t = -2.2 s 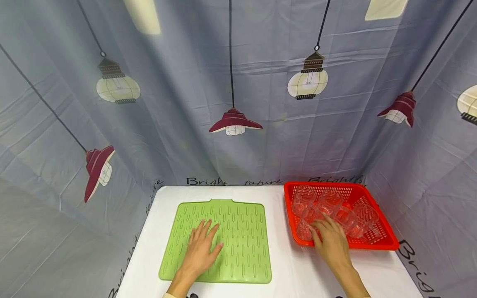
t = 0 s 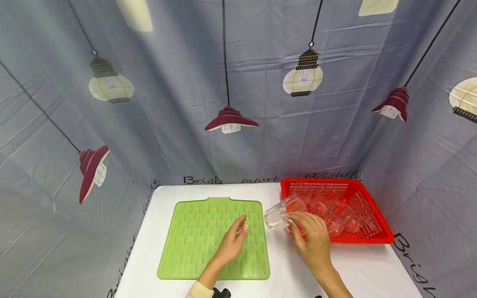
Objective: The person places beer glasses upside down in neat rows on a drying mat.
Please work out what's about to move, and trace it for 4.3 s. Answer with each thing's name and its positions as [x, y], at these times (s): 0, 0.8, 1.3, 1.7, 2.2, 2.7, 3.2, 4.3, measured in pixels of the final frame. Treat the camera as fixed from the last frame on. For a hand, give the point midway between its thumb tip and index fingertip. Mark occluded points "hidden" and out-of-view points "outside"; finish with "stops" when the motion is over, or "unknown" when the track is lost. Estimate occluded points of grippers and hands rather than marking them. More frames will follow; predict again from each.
clear glass beer mug: [284, 213] [267, 219] [265, 219] [264, 218] [261, 217] [247, 215] [214, 208] [180, 202]
left hand: [251, 220] [254, 221] [255, 219] [253, 220] [251, 220] [236, 217] [203, 210] [180, 194]
right hand: [295, 219] [283, 223] [283, 222] [284, 221] [284, 221] [283, 223] [293, 228] [305, 236]

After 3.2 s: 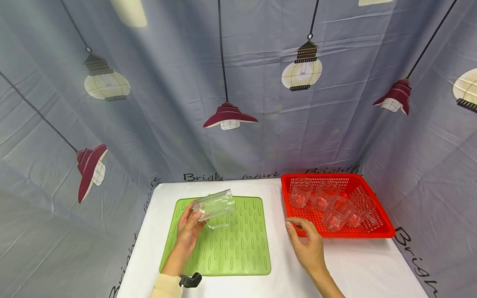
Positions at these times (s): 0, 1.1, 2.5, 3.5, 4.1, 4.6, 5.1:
clear glass beer mug: [214, 205] [180, 199] [185, 197] stops
left hand: [203, 207] [180, 192] [186, 189] [182, 193] [180, 210] [192, 225] [200, 227]
right hand: [293, 224] [306, 232] [312, 231] [322, 229] [337, 219] [341, 212] [343, 213]

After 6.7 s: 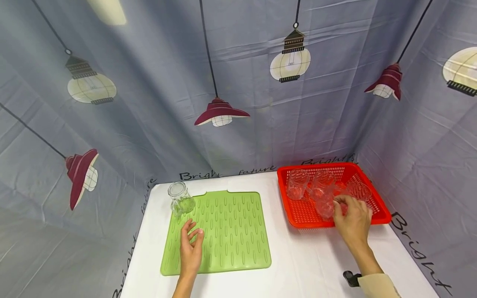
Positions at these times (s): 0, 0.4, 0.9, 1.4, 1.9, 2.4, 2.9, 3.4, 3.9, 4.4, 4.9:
clear glass beer mug: [329, 202] [323, 200] [310, 198] [296, 206] [280, 210] [263, 215] [258, 217] [255, 217] [254, 217] [252, 215] [239, 208]
left hand: [202, 225] [208, 224] [218, 224] [230, 222] [243, 223] [247, 224] [248, 223] [245, 222] [243, 221] [240, 219] [227, 212]
right hand: [342, 202] [336, 200] [321, 202] [307, 211] [292, 216] [280, 219] [276, 222] [277, 221] [277, 220] [278, 219] [288, 218]

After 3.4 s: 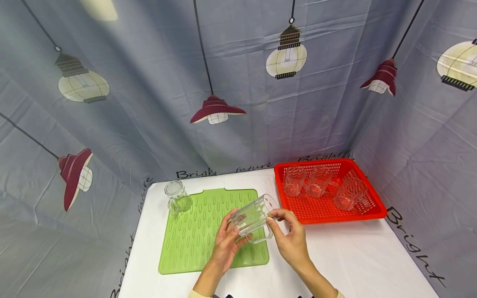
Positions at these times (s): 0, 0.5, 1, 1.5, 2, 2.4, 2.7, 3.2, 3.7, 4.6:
clear glass beer mug: [253, 215] [251, 215] [249, 213] [237, 206] [217, 195] [210, 191] [206, 190] stops
left hand: [242, 220] [240, 219] [238, 217] [224, 210] [209, 201] [202, 195] [200, 191] [204, 189] [207, 188] [210, 185]
right hand: [274, 219] [274, 218] [275, 217] [285, 215] [295, 216] [300, 218] [303, 219] [307, 220] [307, 220] [310, 221]

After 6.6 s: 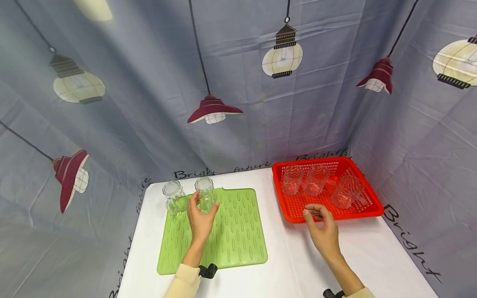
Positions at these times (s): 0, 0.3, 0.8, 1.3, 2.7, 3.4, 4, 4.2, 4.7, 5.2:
clear glass beer mug: [292, 180] [292, 180] [292, 180] [292, 180] [299, 185] [295, 181] [283, 190] [279, 193] [270, 197] [258, 203]
left hand: [214, 197] [215, 204] [216, 215] [216, 218] [219, 219] [224, 216] [230, 216] [231, 216] [239, 218] [248, 216]
right hand: [311, 210] [313, 201] [313, 188] [305, 180] [310, 186] [307, 188] [296, 198] [292, 201] [285, 205] [275, 212]

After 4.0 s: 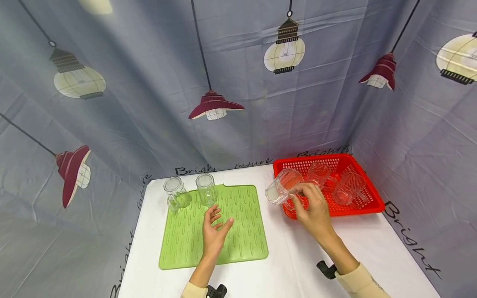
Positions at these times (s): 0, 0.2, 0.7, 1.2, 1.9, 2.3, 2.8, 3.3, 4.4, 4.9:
clear glass beer mug: [285, 186] [281, 189] [272, 193] [259, 199] [255, 201] [254, 202] [253, 200] [251, 200] [238, 194] [233, 191]
left hand: [231, 212] [233, 212] [240, 214] [249, 212] [248, 210] [247, 209] [245, 208] [243, 205] [231, 192] [232, 187]
right hand: [297, 194] [294, 197] [286, 201] [276, 208] [275, 210] [277, 209] [279, 209] [279, 211] [292, 207] [305, 211]

